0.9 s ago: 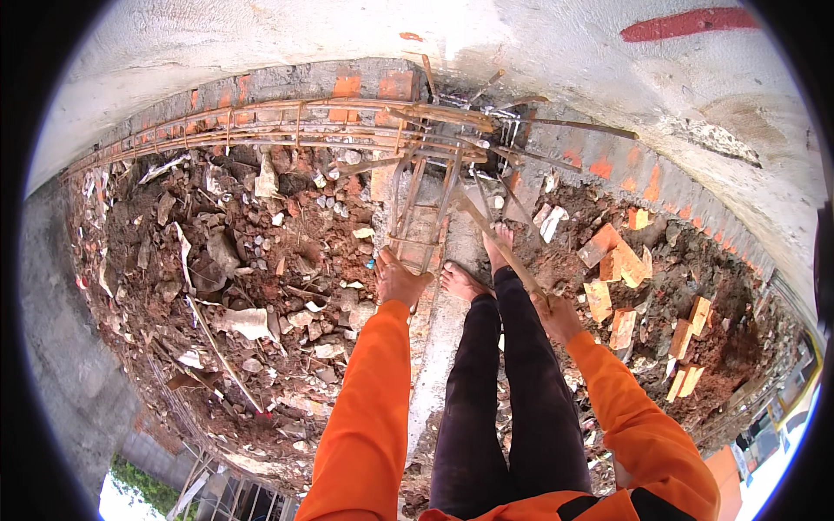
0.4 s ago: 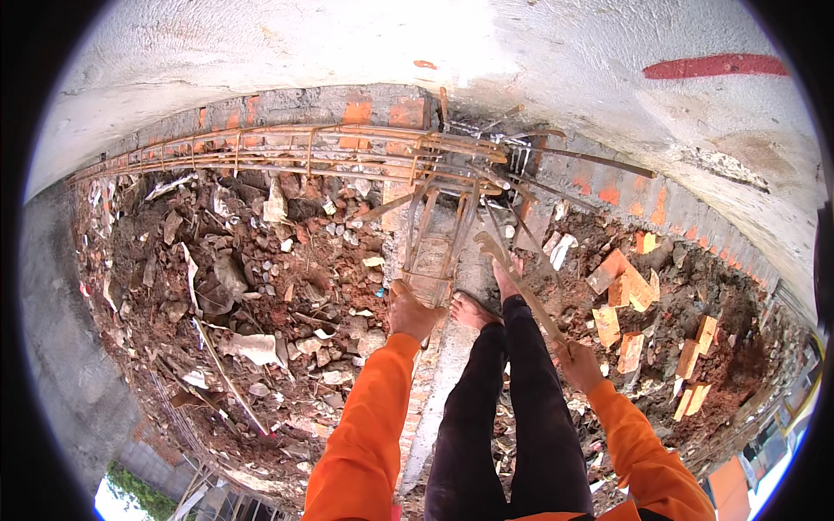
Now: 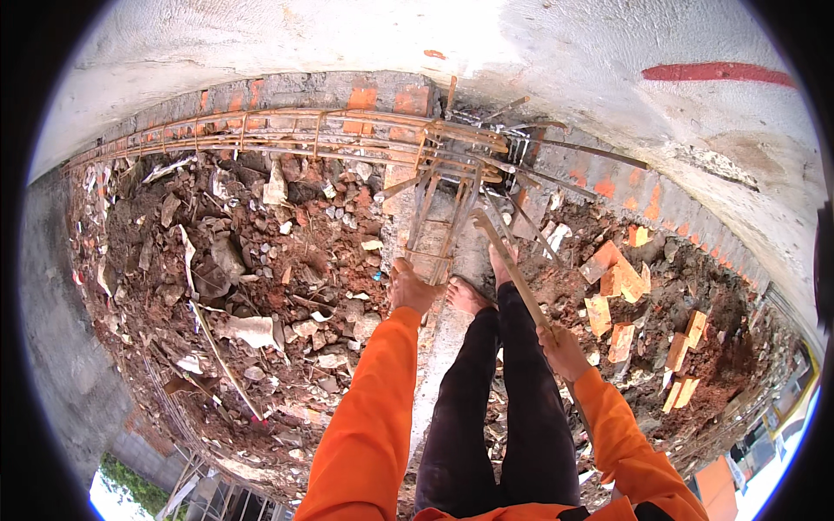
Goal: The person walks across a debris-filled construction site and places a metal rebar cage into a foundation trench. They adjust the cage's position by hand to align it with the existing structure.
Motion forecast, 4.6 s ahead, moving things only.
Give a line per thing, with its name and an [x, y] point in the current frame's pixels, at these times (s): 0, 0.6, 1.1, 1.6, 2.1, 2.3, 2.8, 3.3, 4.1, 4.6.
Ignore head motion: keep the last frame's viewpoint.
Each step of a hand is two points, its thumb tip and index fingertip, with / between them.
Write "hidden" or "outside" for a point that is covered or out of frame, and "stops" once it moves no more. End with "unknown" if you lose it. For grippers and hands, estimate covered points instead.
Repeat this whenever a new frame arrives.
long rusty rebar cage: [417, 289] [418, 291] [419, 290] [396, 321] [394, 346] [398, 345] [397, 335] stops
steel rebar bending bar: [534, 310] [541, 300] [569, 305] [620, 251] [648, 206] [651, 196] [633, 195] [644, 183] hidden hidden
left hand: [441, 290]/[404, 268] [442, 290]/[403, 267] [446, 287]/[405, 263] [448, 286]/[402, 252] [449, 279]/[402, 250] [446, 277]/[400, 252] [442, 273]/[398, 254] [444, 274]/[396, 257] [420, 321]/[427, 295] [393, 301]/[383, 281]
right hand: [541, 330]/[545, 346] [552, 323]/[557, 337] [577, 333]/[585, 342] [612, 273]/[620, 280] [642, 231]/[652, 237] [640, 215]/[649, 215] [629, 216]/[636, 216] [651, 203]/[658, 200] [565, 211]/[562, 194] [540, 203]/[531, 186]

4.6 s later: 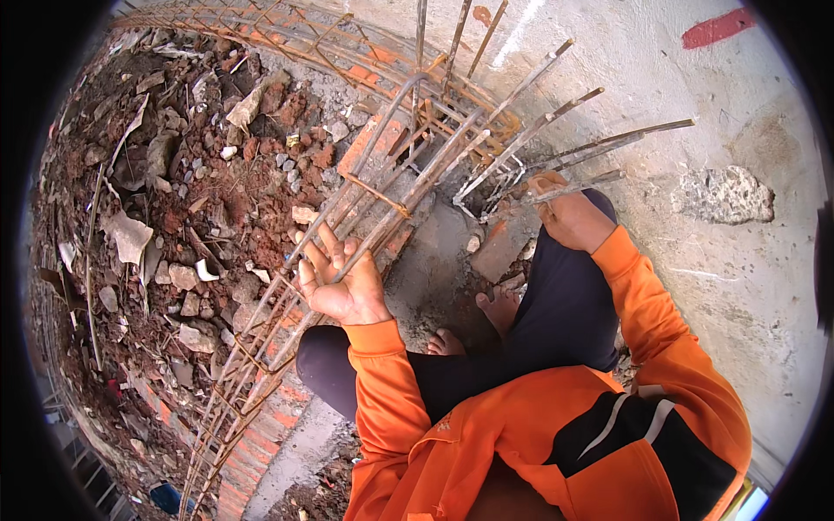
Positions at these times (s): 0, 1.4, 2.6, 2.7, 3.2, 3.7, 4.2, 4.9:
long rusty rebar cage: [289, 310] [272, 322] [273, 328] [273, 324] [286, 323] [284, 322] stops
left hand: [299, 262]/[299, 230] [317, 254]/[298, 220] [319, 251]/[289, 218] [322, 247]/[292, 218] [343, 235]/[305, 215] [337, 231]/[307, 210] [333, 236]/[305, 211] [338, 245]/[309, 217]
right hand: [536, 208]/[529, 187] [502, 142]/[509, 144] [500, 149]/[505, 156] [500, 149]/[507, 156] [495, 148]/[501, 152] [494, 143]/[502, 148] [494, 146]/[499, 147] [499, 154]/[500, 142]

